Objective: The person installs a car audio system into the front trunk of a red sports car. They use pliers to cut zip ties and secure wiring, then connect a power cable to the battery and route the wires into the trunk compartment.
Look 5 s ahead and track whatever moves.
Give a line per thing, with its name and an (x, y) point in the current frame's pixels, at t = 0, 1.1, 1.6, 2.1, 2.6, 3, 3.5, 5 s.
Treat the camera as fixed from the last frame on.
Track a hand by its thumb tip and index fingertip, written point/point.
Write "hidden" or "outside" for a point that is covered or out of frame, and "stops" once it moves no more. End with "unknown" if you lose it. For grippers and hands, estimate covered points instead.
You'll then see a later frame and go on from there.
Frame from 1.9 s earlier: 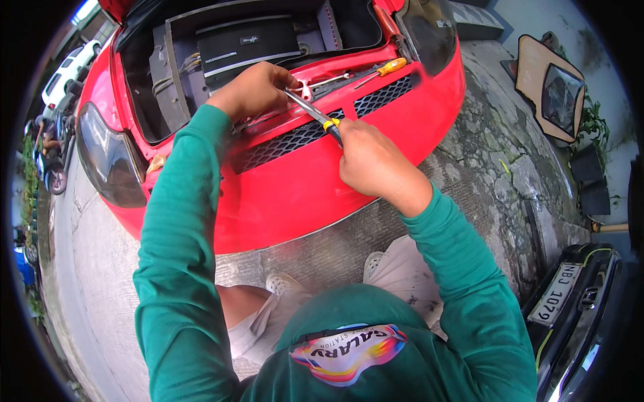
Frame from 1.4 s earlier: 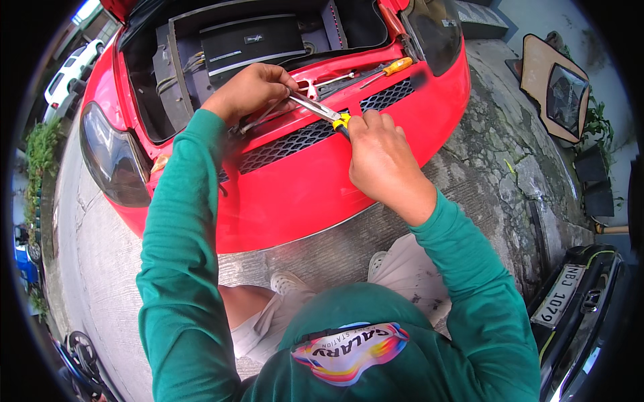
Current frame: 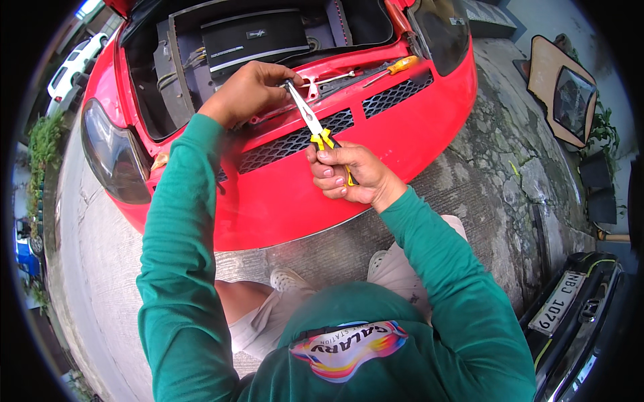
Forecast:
yellow-handled needle-nose pliers: (320, 135) (339, 95) (334, 106) (325, 133) (336, 114) (298, 155) (289, 150) (273, 126)
metal hood latch with cable: (240, 126) (245, 122) (249, 128) (239, 135) (230, 142) (229, 139) (227, 142) (232, 154)
left hand: (286, 95)/(300, 84) (285, 93)/(298, 83) (279, 93)/(290, 81) (286, 101)/(292, 86) (284, 100)/(288, 95) (280, 87)/(290, 93) (283, 85)/(285, 98) (272, 69)/(278, 86)
right hand: (322, 153)/(314, 158) (367, 114)/(363, 95) (360, 128)/(360, 116) (325, 159)/(329, 161) (334, 157)/(309, 123) (300, 193)/(287, 151) (283, 182)/(278, 138) (261, 146)/(258, 118)

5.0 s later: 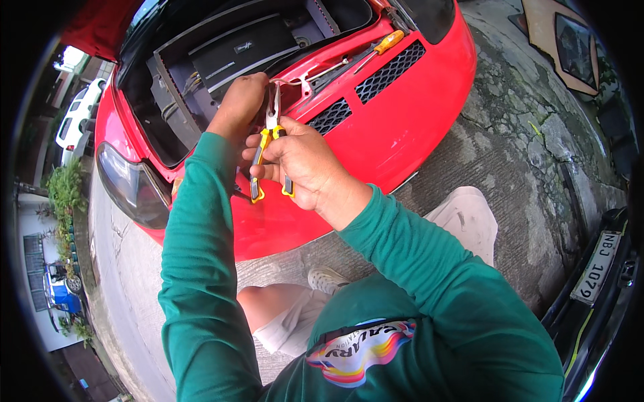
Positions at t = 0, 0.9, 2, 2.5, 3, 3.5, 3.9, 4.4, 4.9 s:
yellow-handled needle-nose pliers: (272, 133) (280, 125) (298, 104) (320, 87) (305, 71) (333, 43) (391, 38) (354, 62) (357, 42)
metal hood latch with cable: (245, 166) (255, 164) (273, 152) (247, 145) (240, 148) (237, 146) (233, 144) (232, 141) (222, 131)
left hand: (262, 78)/(273, 92) (264, 76)/(275, 91) (285, 81)/(284, 91) (281, 87)/(281, 100) (261, 65)/(271, 79) (323, 46)/(321, 54) (253, 212)/(215, 135) (235, 175)/(227, 144) (203, 150)/(206, 127)
right hand: (264, 154)/(256, 128) (273, 134)/(262, 109) (305, 80)/(295, 68) (300, 81)/(301, 79) (277, 76)/(277, 67) (309, 43)/(303, 41) (376, 26)/(370, 25) (335, 73)/(333, 66) (360, 47)/(353, 47)

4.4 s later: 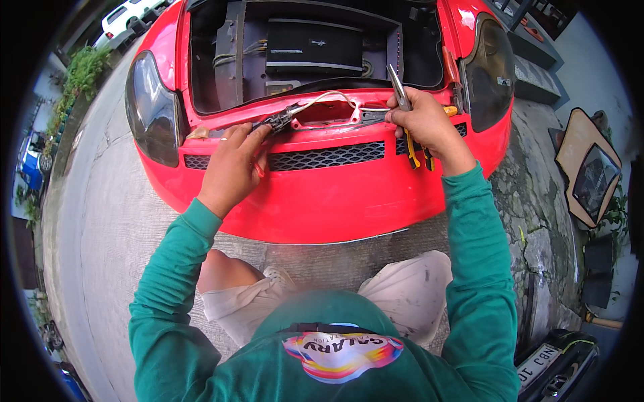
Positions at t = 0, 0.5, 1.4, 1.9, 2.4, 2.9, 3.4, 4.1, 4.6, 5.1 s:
yellow-handled needle-nose pliers: (409, 115) (418, 98) (385, 110) (384, 104) (378, 106) (428, 98) (439, 105) (459, 108) (438, 110) (459, 114)
yellow-handled screwdriver: (446, 111) (446, 111) (446, 111) (446, 111) (446, 111) (446, 111) (446, 111) (452, 122) (435, 129) (446, 129)
metal hood latch with cable: (274, 124) (270, 110) (275, 107) (273, 110) (282, 114) (280, 116) (256, 110) (275, 105) (274, 106) (263, 98)
left hand: (259, 154)/(269, 124) (244, 117)/(259, 98) (253, 91)/(260, 90) (248, 100)/(258, 92) (321, 94)/(325, 75) (319, 81)/(327, 77) (337, 95)/(347, 83) (383, 109)/(380, 100) (386, 105)/(383, 101) (356, 95)/(363, 78)
right hand: (389, 115)/(390, 109) (419, 103)/(412, 99) (391, 108)/(391, 106) (385, 109)/(387, 106) (380, 107)/(380, 103) (426, 104)/(427, 101) (445, 109)/(440, 103) (451, 116)/(458, 120) (427, 124)/(442, 124) (443, 125)/(452, 127)

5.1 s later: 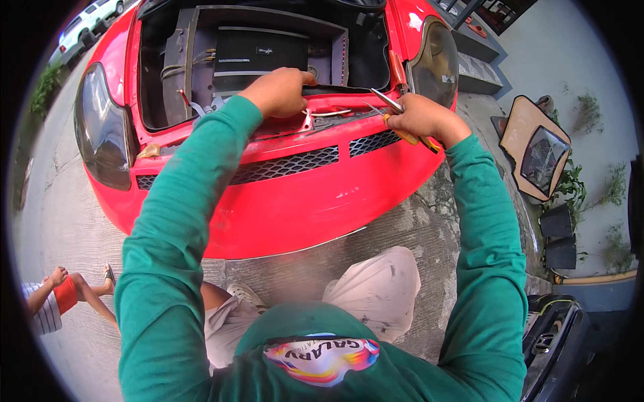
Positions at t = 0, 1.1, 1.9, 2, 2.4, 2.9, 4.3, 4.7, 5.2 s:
yellow-handled needle-nose pliers: (404, 113) (388, 129) (381, 121) (380, 118) (379, 113) (400, 105) (382, 117) (383, 119) (375, 122)
yellow-handled screwdriver: (396, 128) (395, 137) (382, 128) (380, 127) (378, 121) (398, 113) (392, 135) (400, 133) (388, 135)
metal hood latch with cable: (209, 111) (218, 120) (219, 133) (217, 134) (213, 133) (239, 122) (270, 125) (265, 113) (268, 116)
left hand: (303, 102)/(309, 84) (246, 142)/(254, 94) (261, 125)/(260, 119) (258, 125)/(257, 119) (252, 119)/(255, 114) (258, 120)/(278, 101) (281, 116)/(279, 111) (279, 106)/(278, 104) (278, 112)/(283, 102)
right hand: (390, 124)/(397, 125) (371, 133)/(374, 138) (362, 125)/(363, 128) (361, 125)/(362, 125) (360, 119)/(360, 118) (378, 105)/(378, 110) (369, 129)/(372, 129) (370, 126)/(370, 126) (363, 130)/(362, 127)

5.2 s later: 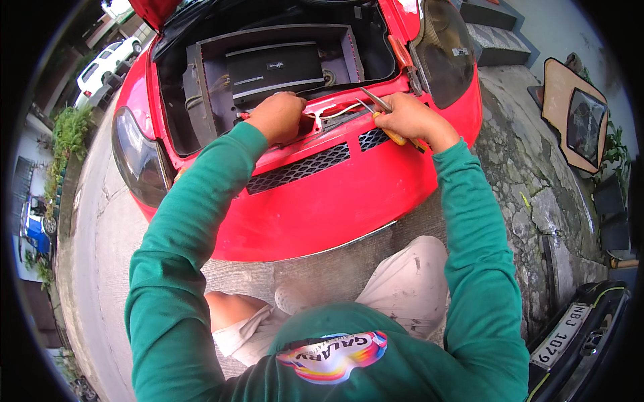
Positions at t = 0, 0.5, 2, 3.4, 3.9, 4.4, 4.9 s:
yellow-handled needle-nose pliers: (390, 113) (393, 116) (313, 120) (281, 271) (257, 237) (187, 186) (206, 189)
yellow-handled screwdriver: (382, 123) (383, 126) (325, 130) (237, 248) (234, 213) (194, 187) (189, 190)
metal hood latch with cable: (282, 127) (274, 130) (275, 137) (266, 128) stops
left hand: (294, 120)/(298, 110) (276, 128)/(276, 125) (266, 140)/(269, 119) (276, 307)/(283, 252) (264, 211)/(274, 221) (191, 187)/(193, 191) (201, 193)/(179, 197)
right hand: (378, 122)/(380, 120) (378, 123)/(379, 123) (318, 134)/(324, 134) (261, 265)/(264, 272) (261, 244)/(268, 229) (236, 192)/(239, 190) (289, 170)/(275, 161)

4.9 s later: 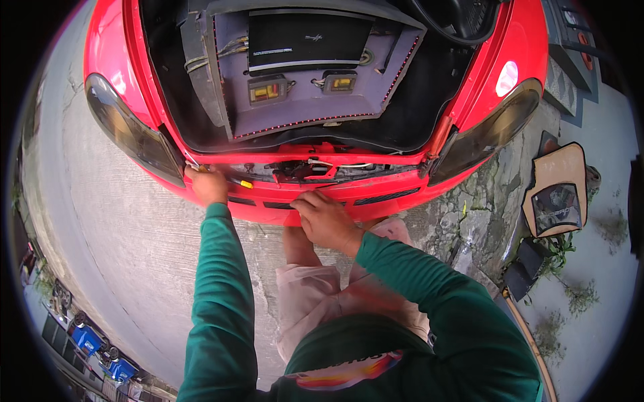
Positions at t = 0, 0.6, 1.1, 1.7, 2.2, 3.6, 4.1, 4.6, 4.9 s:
yellow-handled needle-nose pliers: (221, 178) (231, 172) stops
yellow-handled screwdriver: (201, 170) (205, 164) (211, 162) stops
left hand: (210, 164)/(186, 165) (212, 163)/(188, 159) (234, 173)/(214, 157) (285, 177)/(287, 158) (276, 174)/(288, 161) (287, 187)/(270, 176) (288, 190)/(273, 176) (295, 192)/(281, 177) (300, 191)/(285, 177)
right hand: (304, 218)/(295, 205) (305, 142)/(311, 142) (318, 134)/(316, 131) (321, 143)/(316, 137) (327, 172)/(324, 162) (321, 166)/(322, 160) (325, 171)/(324, 165) (331, 169)/(329, 164) (333, 167)/(333, 163)

